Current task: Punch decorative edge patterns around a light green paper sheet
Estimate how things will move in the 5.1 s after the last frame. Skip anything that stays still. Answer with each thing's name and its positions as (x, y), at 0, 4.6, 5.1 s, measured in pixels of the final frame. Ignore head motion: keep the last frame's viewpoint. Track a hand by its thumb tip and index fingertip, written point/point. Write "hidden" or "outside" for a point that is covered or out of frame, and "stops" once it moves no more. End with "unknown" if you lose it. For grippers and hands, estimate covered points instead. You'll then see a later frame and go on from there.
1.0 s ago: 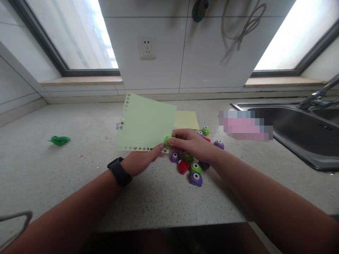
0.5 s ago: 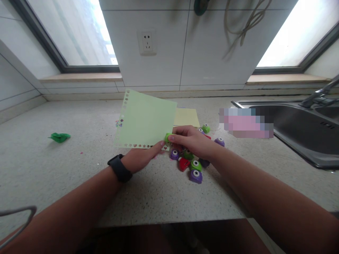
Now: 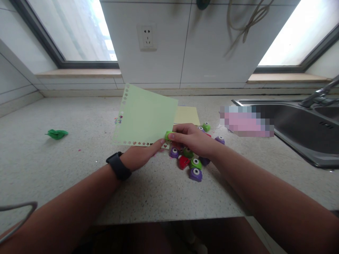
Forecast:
green craft punch: (168, 136) (175, 131) (188, 138)
right hand: (168, 136)/(172, 142) (172, 130)/(177, 135) (186, 144)/(187, 139)

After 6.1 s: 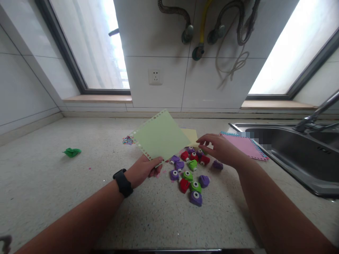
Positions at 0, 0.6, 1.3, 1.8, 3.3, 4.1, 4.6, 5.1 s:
light green paper sheet: (160, 137) (157, 135) (152, 134) (158, 117) (168, 133) (168, 131) (176, 128) (183, 130)
red craft punch: (204, 161) (205, 160) (216, 135) (222, 130) (236, 143) (234, 143) (219, 143) (213, 146)
left hand: (163, 158)/(164, 165) (163, 156)/(161, 164) (163, 153)/(164, 162) (178, 132)/(178, 132) (188, 146)/(189, 160) (187, 146)/(189, 157) (190, 148)/(191, 163) (192, 150)/(192, 164)
right hand: (200, 147)/(197, 146) (205, 168)/(205, 159) (217, 143)/(212, 135) (217, 134)/(217, 127) (223, 151)/(231, 137) (224, 152)/(227, 140) (215, 148)/(213, 142) (212, 141)/(209, 151)

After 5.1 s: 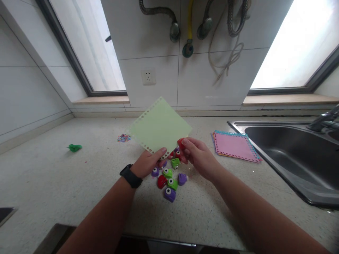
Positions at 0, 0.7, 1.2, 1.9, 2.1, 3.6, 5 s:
red craft punch: (182, 144) (174, 152) (173, 154) (173, 154) (173, 154) (172, 153) (186, 163)
left hand: (166, 148)/(167, 161) (169, 150)/(168, 161) (169, 151)/(168, 160) (170, 151)/(169, 160) (170, 151)/(169, 159) (170, 151)/(171, 157) (160, 146)/(167, 142)
right hand: (182, 139)/(181, 149) (173, 147)/(178, 160) (171, 149)/(176, 158) (170, 149)/(176, 158) (171, 148)/(175, 158) (170, 148)/(174, 158) (183, 170)/(188, 164)

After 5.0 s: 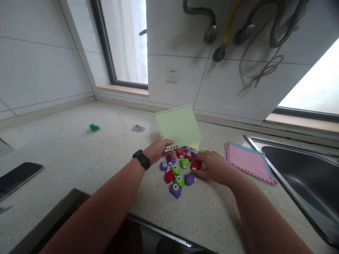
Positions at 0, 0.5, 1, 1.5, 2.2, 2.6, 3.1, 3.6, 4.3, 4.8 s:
light green paper sheet: (178, 127) (176, 125) (176, 124) (169, 119) (162, 116) (165, 117) (166, 116) (165, 113) (167, 121) (168, 123)
purple craft punch: (170, 155) (170, 155) (170, 155) (170, 155) hidden hidden (179, 156) (200, 137) (219, 139) (215, 139)
left hand: (175, 143)/(181, 141) (172, 137)/(181, 140) (171, 136)/(178, 138) (167, 132)/(174, 133) (164, 127)/(172, 129) (166, 128)/(174, 131) (167, 128)/(174, 133) (170, 129)/(172, 131) (177, 136)/(179, 137) (180, 138)/(181, 138)
right hand: (192, 171)/(198, 167) (195, 155)/(195, 158) (196, 154)/(200, 162) (183, 163)/(181, 162) (171, 166)/(164, 160) (176, 156)/(171, 151) (180, 159)/(176, 153) (199, 139)/(200, 132) (209, 147)/(221, 134) (207, 145)/(213, 135)

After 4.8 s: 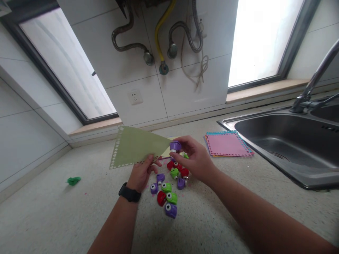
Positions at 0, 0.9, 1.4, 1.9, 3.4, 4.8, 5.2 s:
light green paper sheet: (138, 147) (150, 143) (151, 145) (152, 146) (151, 146) (151, 145) (148, 144)
purple craft punch: (175, 147) (170, 153) (168, 157) (166, 161) (166, 162) (166, 160) (172, 155)
left hand: (153, 156)/(157, 154) (157, 157)/(162, 163) (160, 160)/(158, 156) (161, 162)/(160, 160) (160, 159)/(163, 165) (160, 159)/(166, 158) (157, 158)/(162, 159)
right hand: (172, 155)/(174, 142) (168, 150)/(171, 157) (168, 152)/(172, 161) (164, 157)/(171, 164) (163, 158)/(170, 164) (163, 157)/(169, 161) (171, 150)/(172, 158)

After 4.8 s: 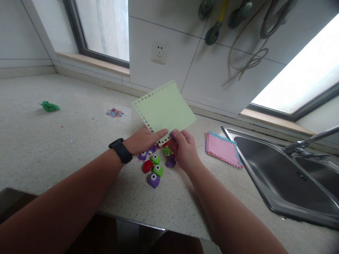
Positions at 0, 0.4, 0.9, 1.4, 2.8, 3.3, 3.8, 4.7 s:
light green paper sheet: (164, 111) (161, 109) (156, 103) (154, 102) (151, 101) (154, 101) (149, 103) (150, 108)
purple craft punch: (174, 135) (180, 133) (169, 139) (160, 148) hidden (163, 146) stops
purple craft punch: (154, 180) (154, 180) (154, 180) (154, 180) (150, 159) (186, 124) (204, 123) (196, 129)
left hand: (169, 131)/(172, 133) (164, 128)/(166, 132) (159, 122)/(164, 121) (156, 120)/(161, 118) (154, 118)/(158, 118) (157, 120)/(157, 117) (158, 122)/(157, 119) (160, 125)/(160, 123)
right hand: (174, 130)/(175, 137) (183, 128)/(178, 136) (165, 140)/(164, 135) (159, 152)/(157, 144) (149, 162)/(152, 155) (186, 129)/(192, 125) (201, 128)/(215, 124) (191, 135)/(203, 125)

